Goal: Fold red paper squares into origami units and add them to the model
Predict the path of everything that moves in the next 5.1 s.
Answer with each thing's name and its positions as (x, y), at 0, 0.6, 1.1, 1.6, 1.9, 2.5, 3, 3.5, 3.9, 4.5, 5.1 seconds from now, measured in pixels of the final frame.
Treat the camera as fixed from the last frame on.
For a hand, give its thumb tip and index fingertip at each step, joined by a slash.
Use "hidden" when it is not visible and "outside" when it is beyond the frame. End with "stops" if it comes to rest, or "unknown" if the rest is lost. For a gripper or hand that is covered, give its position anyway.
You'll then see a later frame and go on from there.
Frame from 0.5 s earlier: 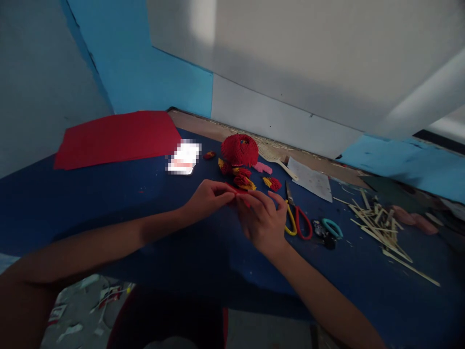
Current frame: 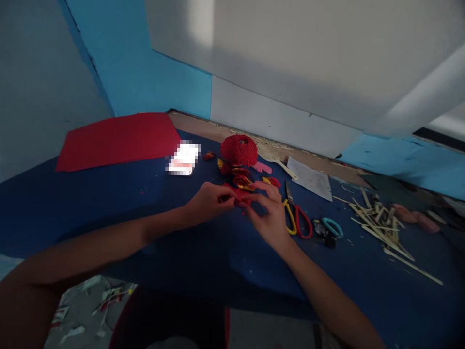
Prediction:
left hand: (234, 199)/(237, 204) (240, 197)/(242, 197) (239, 199)/(241, 202) (239, 208)/(239, 208) (237, 201)/(237, 203) (236, 196)/(239, 201) (237, 200)/(233, 209) (238, 205)/(240, 202) (238, 208)/(242, 205) (230, 208)/(237, 211) (239, 212)/(242, 208)
right hand: (243, 202)/(242, 199) (246, 198)/(245, 195) (243, 203)/(242, 201) (241, 206)/(239, 205) (240, 204)/(239, 202) (244, 206)/(237, 200) (241, 208)/(239, 203) (247, 204)/(242, 202) (248, 204)/(241, 204) (246, 210)/(238, 210) (244, 212)/(236, 207)

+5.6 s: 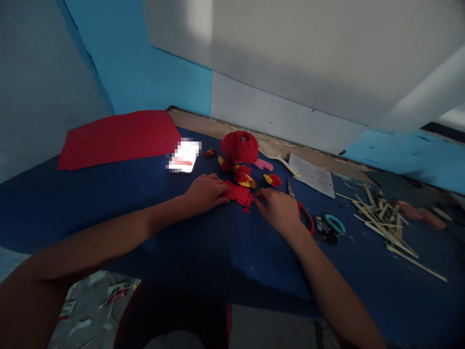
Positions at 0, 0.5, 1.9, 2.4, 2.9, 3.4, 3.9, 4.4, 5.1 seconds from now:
small red paper square: (232, 193) (231, 192) (236, 197) (240, 195) (242, 197) (238, 193) (237, 195) (242, 197) (246, 198)
left hand: (228, 199)/(229, 192) (224, 193)/(225, 192) (237, 210)/(237, 201) (237, 202)/(241, 198) (239, 206)/(242, 204) (238, 192)/(239, 190) (238, 198)/(240, 201) (240, 196)/(242, 196) (240, 203)/(246, 202)
right hand: (257, 200)/(258, 199) (252, 197)/(251, 198) (246, 205)/(240, 202) (244, 199)/(249, 194) (246, 197)/(252, 198) (248, 203)/(242, 198) (245, 205)/(238, 202) (245, 202)/(243, 195) (249, 204)/(249, 206)

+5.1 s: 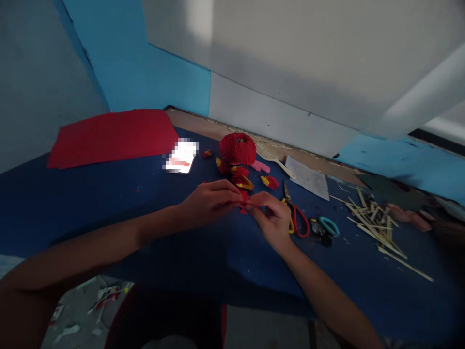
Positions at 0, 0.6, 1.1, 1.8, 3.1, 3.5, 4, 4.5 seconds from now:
small red paper square: (243, 200) (237, 198) (241, 197) (238, 198) (239, 199) (231, 202) (240, 197) (239, 197)
left hand: (238, 205)/(244, 204) (236, 201)/(229, 206) (236, 200)/(231, 202) (233, 203)/(236, 207) (232, 205)/(232, 212) (232, 210)/(228, 220) (237, 199)/(237, 204) (235, 201)/(234, 207)
right hand: (246, 206)/(247, 208) (243, 208)/(237, 199) (249, 202)/(244, 188) (242, 207)/(236, 203) (243, 205)/(239, 202) (243, 212)/(232, 207) (246, 201)/(242, 202) (242, 199)/(243, 199)

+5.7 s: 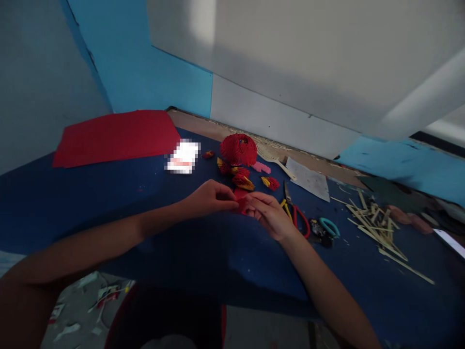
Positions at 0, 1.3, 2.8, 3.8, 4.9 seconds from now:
right hand: (247, 198)/(242, 198) (240, 208)/(237, 205) (241, 205)/(243, 202) (242, 209)/(239, 212) (242, 199)/(242, 201)

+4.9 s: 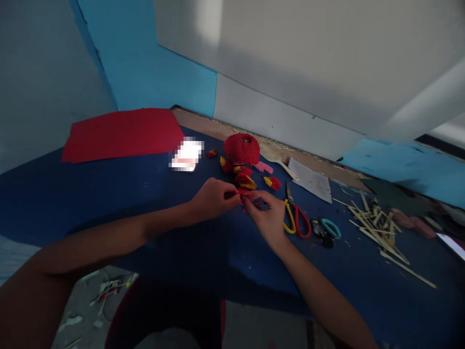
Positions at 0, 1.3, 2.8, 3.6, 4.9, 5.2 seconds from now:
small red paper square: (242, 196) (242, 198) (232, 196) (236, 201) (243, 198) (241, 200)
left hand: (239, 197)/(237, 203) (241, 204)/(242, 201) (229, 203)/(235, 192) (239, 197)/(240, 195) (244, 201)/(242, 206) (242, 194)/(246, 198)
right hand: (245, 198)/(245, 199) (249, 203)/(243, 200) (270, 202)/(261, 201) (249, 206)/(243, 205) (247, 196)/(249, 187) (249, 200)/(246, 198)

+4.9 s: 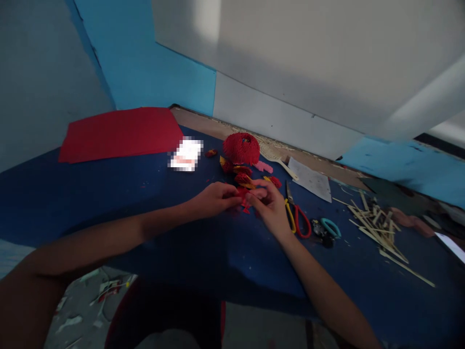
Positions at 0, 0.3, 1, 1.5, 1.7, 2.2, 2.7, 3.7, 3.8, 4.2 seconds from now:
right hand: (247, 196)/(249, 187) (249, 201)/(246, 198) (244, 210)/(243, 207) (250, 200)/(247, 199) (249, 203)/(246, 203) (246, 207)/(240, 196) (244, 211)/(244, 199) (252, 203)/(242, 201) (251, 204)/(241, 202) (248, 206)/(241, 202)

